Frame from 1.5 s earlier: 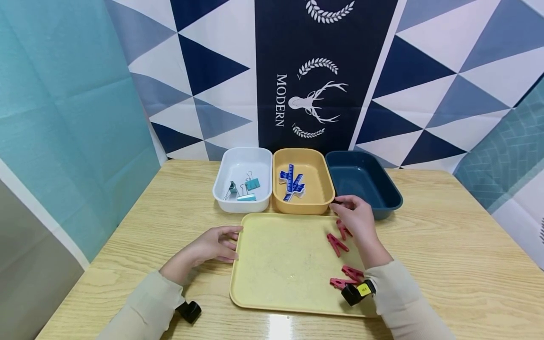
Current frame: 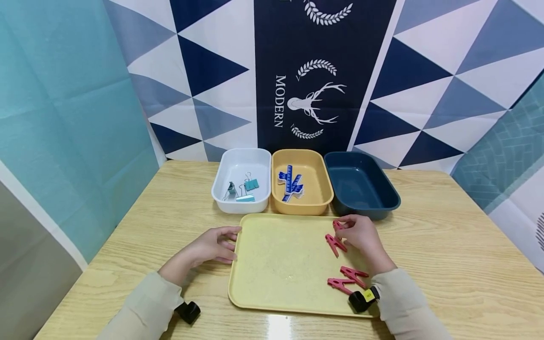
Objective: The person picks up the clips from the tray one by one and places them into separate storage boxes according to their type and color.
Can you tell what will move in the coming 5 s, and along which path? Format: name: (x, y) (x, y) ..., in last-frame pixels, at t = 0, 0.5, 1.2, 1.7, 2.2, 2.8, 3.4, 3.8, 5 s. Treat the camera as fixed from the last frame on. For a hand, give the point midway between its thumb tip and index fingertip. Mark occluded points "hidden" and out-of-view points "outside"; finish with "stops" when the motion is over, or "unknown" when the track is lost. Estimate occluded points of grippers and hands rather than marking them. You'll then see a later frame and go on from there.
red plastic clothespin: (339, 227) (337, 224) (336, 219) (340, 208) (348, 199) (357, 194) (364, 188) (364, 186) (347, 192)
right hand: (345, 229) (344, 226) (344, 219) (350, 208) (357, 199) (365, 195) (372, 189) (372, 185) (374, 174)

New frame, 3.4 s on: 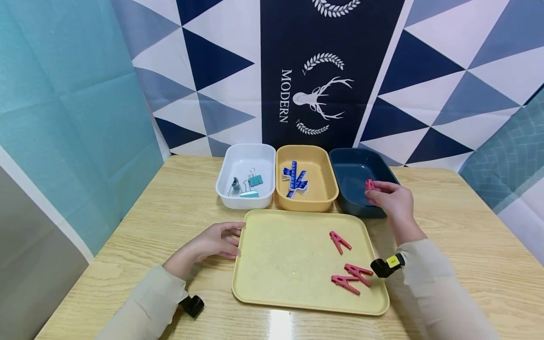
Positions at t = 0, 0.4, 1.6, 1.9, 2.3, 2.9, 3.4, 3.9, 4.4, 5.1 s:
red plastic clothespin: (371, 186) (371, 183) (353, 190) stops
right hand: (378, 187) (378, 183) (381, 171) (379, 172) (377, 178) (371, 187) (365, 197) (360, 208) (352, 220) (344, 242)

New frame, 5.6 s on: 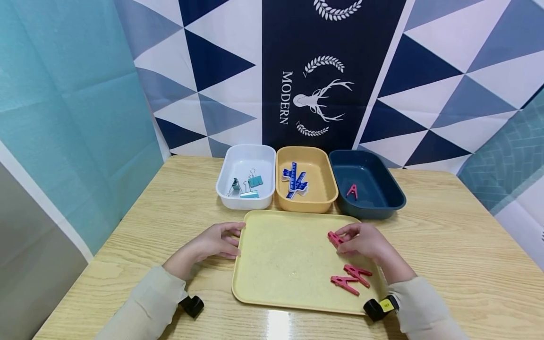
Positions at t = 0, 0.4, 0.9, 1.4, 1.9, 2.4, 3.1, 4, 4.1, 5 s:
red plastic clothespin: (337, 240) (339, 234) (343, 227) (349, 218) (353, 209) (358, 202) (365, 196) (368, 188) (369, 186) (351, 198)
right hand: (347, 244) (349, 239) (352, 231) (357, 220) (363, 211) (367, 205) (374, 197) (376, 188) (376, 187) (376, 176)

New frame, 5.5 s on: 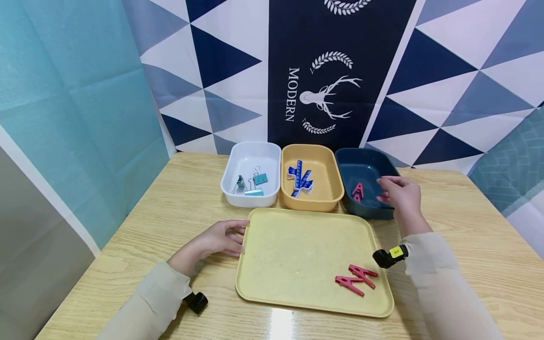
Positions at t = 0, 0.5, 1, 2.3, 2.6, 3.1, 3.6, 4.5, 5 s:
red plastic clothespin: (362, 273) (362, 273) (362, 273) (362, 273) (362, 273) (362, 273) (362, 273) (368, 286) (369, 274)
right hand: (389, 178) (388, 183) (384, 191) (373, 212) (373, 218) (369, 237) (368, 260) (367, 288) (371, 271)

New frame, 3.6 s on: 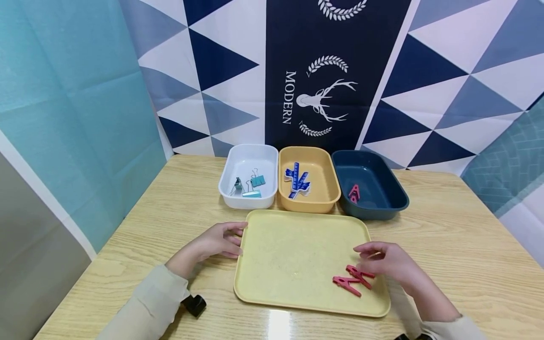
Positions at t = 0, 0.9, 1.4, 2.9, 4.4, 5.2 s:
red plastic clothespin: (359, 274) (365, 285) (365, 273) (369, 234) (383, 202) (382, 194)
right hand: (364, 260) (364, 287) (368, 270) (376, 228) (393, 192) (390, 184)

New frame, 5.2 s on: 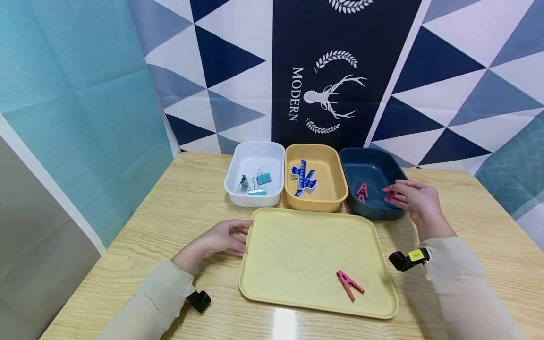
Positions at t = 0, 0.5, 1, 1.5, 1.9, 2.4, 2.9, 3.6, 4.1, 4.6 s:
red plastic clothespin: (392, 194) (372, 198) stops
right hand: (400, 184) (402, 180) (405, 181) (402, 189) (397, 194) (388, 204) (378, 214) (366, 233) (356, 254) (353, 277)

